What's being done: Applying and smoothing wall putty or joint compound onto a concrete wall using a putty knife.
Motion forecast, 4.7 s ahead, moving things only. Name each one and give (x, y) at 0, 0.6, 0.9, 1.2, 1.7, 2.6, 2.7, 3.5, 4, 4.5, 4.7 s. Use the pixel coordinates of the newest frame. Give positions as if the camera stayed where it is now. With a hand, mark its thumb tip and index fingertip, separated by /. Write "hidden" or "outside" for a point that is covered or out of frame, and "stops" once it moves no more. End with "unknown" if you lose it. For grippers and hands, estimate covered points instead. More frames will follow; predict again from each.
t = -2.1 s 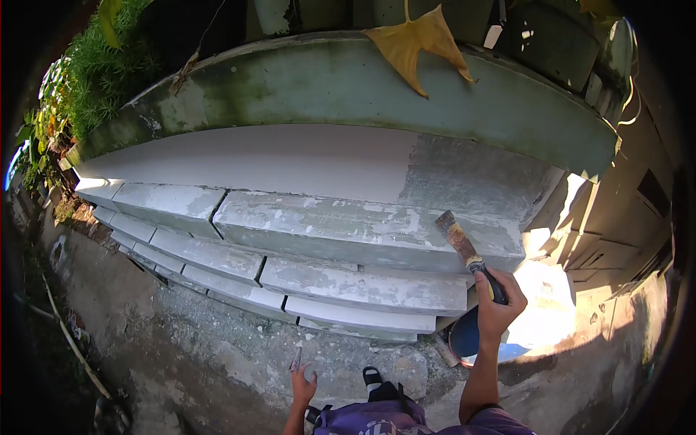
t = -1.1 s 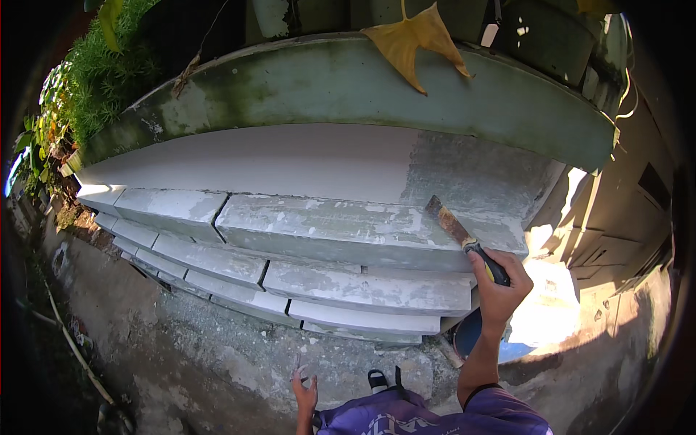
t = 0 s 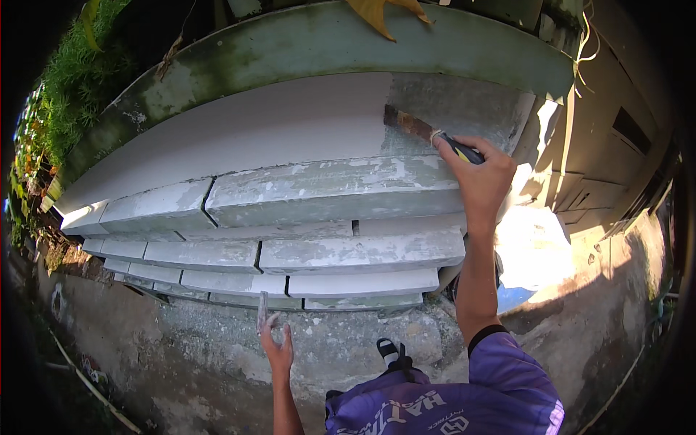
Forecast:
rusty putty knife with black and yellow handle: (434, 135) (489, 161) (434, 132) (465, 166) (428, 177) (476, 162) (456, 125) (431, 143) (428, 153) (448, 160) (427, 156)
folded reddish sandpaper: (263, 311) (266, 192) (268, 193) (266, 195) (274, 189) (277, 187) (277, 187) (268, 192) stops
left hand: (286, 327)/(277, 317) (301, 219)/(291, 192) (297, 213)/(288, 191) (295, 214)/(286, 192) (303, 210)/(291, 187) (303, 209)/(294, 187) (302, 208)/(293, 187) (293, 213)/(289, 191) (289, 215)/(286, 193) (293, 214)/(287, 191) (293, 212)/(287, 188)
right hand: (446, 146)/(459, 140) (498, 175)/(510, 168) (445, 148)/(458, 145) (474, 179)/(484, 176) (438, 186)/(447, 182) (484, 176)/(494, 174) (461, 137)/(473, 133) (439, 153)/(452, 148) (438, 164)/(452, 159) (453, 170)/(469, 166) (435, 167)/(452, 165)

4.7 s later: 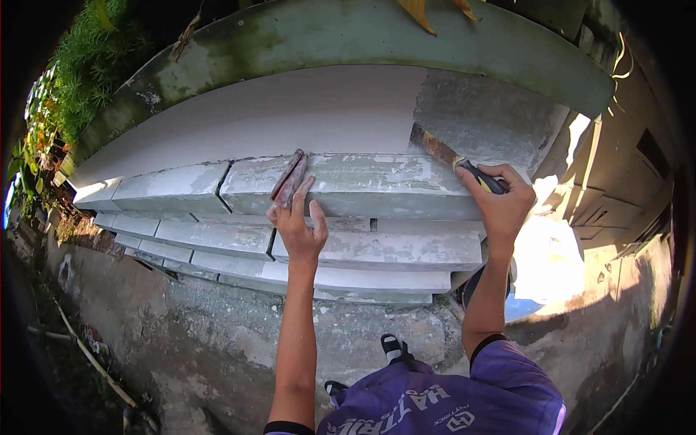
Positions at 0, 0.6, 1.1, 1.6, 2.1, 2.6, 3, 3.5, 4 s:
rusty putty knife with black and yellow handle: (459, 161) (458, 166) (457, 164) (510, 197) (391, 203) (532, 215) (537, 327) (482, 320) (497, 308)
folded reddish sandpaper: (289, 179) (288, 181) (287, 184) (288, 183) (291, 179) (299, 174) (300, 177) (323, 154) (432, 147)
left hand: (314, 205)/(309, 180) (312, 205)/(309, 181) (310, 207)/(307, 183) (312, 207)/(308, 183) (318, 202)/(313, 179) (328, 200)/(318, 177) (328, 200)/(318, 178) (393, 186)/(354, 163) (496, 209)/(445, 166)
right hand: (466, 173)/(483, 173) (468, 178)/(483, 176) (465, 174)/(481, 174) (516, 214)/(529, 205) (413, 235)/(407, 221) (531, 240)/(538, 223) (531, 339)/(541, 334) (481, 333)/(489, 326) (496, 321)/(504, 314)

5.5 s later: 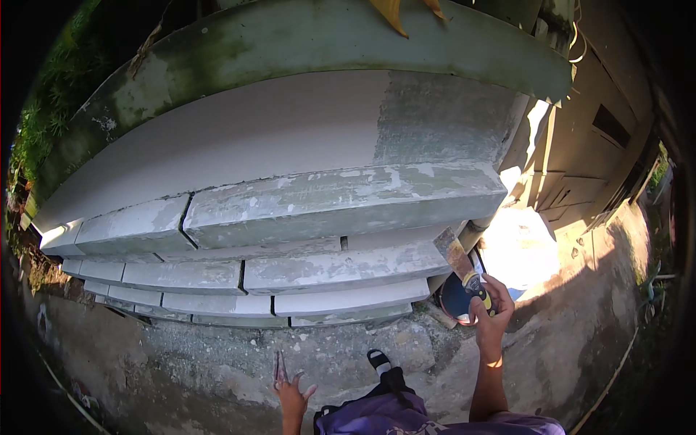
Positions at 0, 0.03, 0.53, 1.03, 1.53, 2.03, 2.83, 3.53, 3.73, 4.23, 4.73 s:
rusty putty knife with black and yellow handle: (467, 274) (467, 263) (422, 141) (427, 190) (310, 315) (316, 346) (477, 180) (475, 101) (363, 128) (473, 143) (488, 106)
folded reddish sandpaper: (280, 368) (275, 373) (269, 387) (250, 375) (201, 320) (174, 252) (177, 214) (173, 220) (171, 222) (173, 221) (176, 214)
left hand: (319, 388)/(303, 375) (312, 391)/(297, 380) (300, 388)/(287, 383) (278, 378)/(269, 374) (222, 338)/(219, 332) (206, 273)/(203, 264) (212, 228)/(215, 215) (211, 219)/(213, 217) (211, 218)/(214, 217) (214, 219)/(216, 216) (218, 215)/(217, 215)
right hand: (475, 299)/(480, 282) (473, 286)/(481, 268) (421, 174)/(438, 144) (418, 220)/(442, 200) (308, 340)/(325, 319) (309, 375)/(326, 357) (497, 192)/(498, 192) (494, 105)/(501, 107) (385, 130)/(399, 119) (500, 164)/(499, 156) (538, 123)/(528, 126)

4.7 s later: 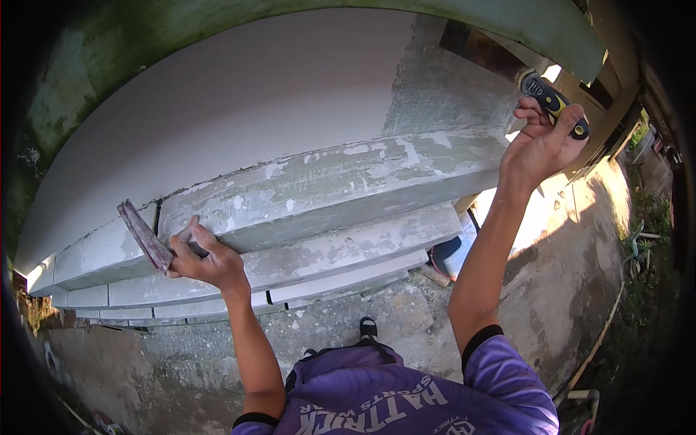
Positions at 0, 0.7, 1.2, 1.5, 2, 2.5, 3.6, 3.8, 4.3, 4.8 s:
rusty putty knife with black and yellow handle: (520, 76) (514, 58) (523, 68) (497, 72) (518, 94) (493, 93) (495, 65) (495, 64) (494, 61) (487, 77)
right hand: (579, 107)/(560, 104) (569, 81)/(560, 85) (574, 91)/(563, 93) (555, 95)/(547, 100) (573, 133)/(553, 130) (550, 121)/(532, 116) (556, 92)/(543, 92) (557, 91)/(540, 91) (553, 88)/(538, 92) (550, 101)/(535, 105)

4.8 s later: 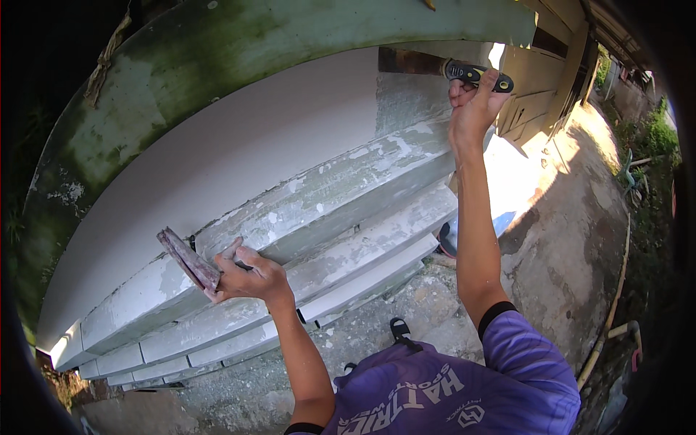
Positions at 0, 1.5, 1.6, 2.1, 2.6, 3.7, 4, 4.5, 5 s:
rusty putty knife with black and yellow handle: (446, 69) (441, 89) (463, 85) (461, 87) (458, 88) (457, 73) (442, 71) (435, 60) (457, 209)
folded reddish sandpaper: (188, 260) (196, 258) (197, 258) (199, 257) (197, 258) (197, 257) (200, 254) (200, 255) (205, 253)
left hand: (240, 248)/(236, 247) (249, 253)/(235, 247) (247, 255)/(234, 246) (248, 252)/(238, 246) (247, 253)/(236, 246) (249, 252)/(238, 246) (250, 251)/(239, 245) (248, 255)/(234, 246) (256, 253)/(245, 242)
right hand: (500, 71)/(490, 78) (485, 91)/(480, 97) (500, 91)/(494, 98) (497, 94)/(487, 99) (502, 99)/(486, 99) (501, 83)/(489, 87) (485, 77)/(474, 85) (481, 63)/(470, 74) (494, 227)/(490, 220)

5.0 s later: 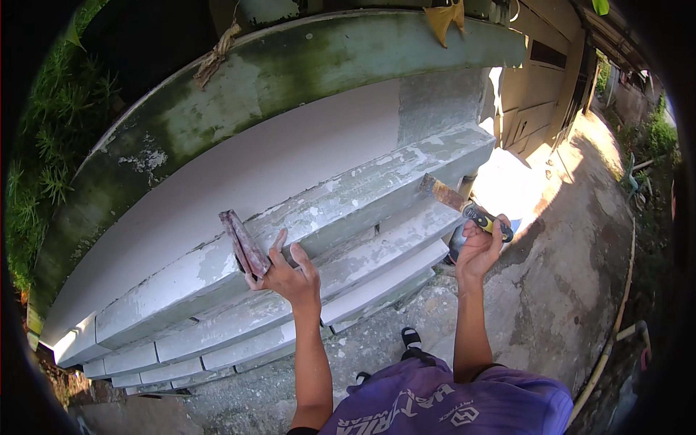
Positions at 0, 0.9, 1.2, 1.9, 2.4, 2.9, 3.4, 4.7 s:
rusty putty knife with black and yellow handle: (467, 208) (468, 311) (502, 299) (548, 297) (505, 258) (455, 171) (425, 126) (427, 109)
folded reddish sandpaper: (245, 245) (237, 248) (305, 187) (471, 251) (324, 389) (299, 383) (304, 371) (298, 370)
left hand: (293, 246)/(282, 236) (299, 233)/(276, 222) (374, 183)/(330, 182) (489, 279)/(478, 276) (343, 382)/(338, 386) (318, 382)/(315, 383) (319, 367)/(318, 369) (313, 363)/(310, 365)
right hand: (499, 221)/(495, 216) (484, 313)/(480, 307) (514, 300)/(511, 296) (565, 298)/(555, 295) (529, 272)/(513, 258) (457, 198)/(463, 171) (426, 153)/(426, 125) (426, 123)/(430, 101)

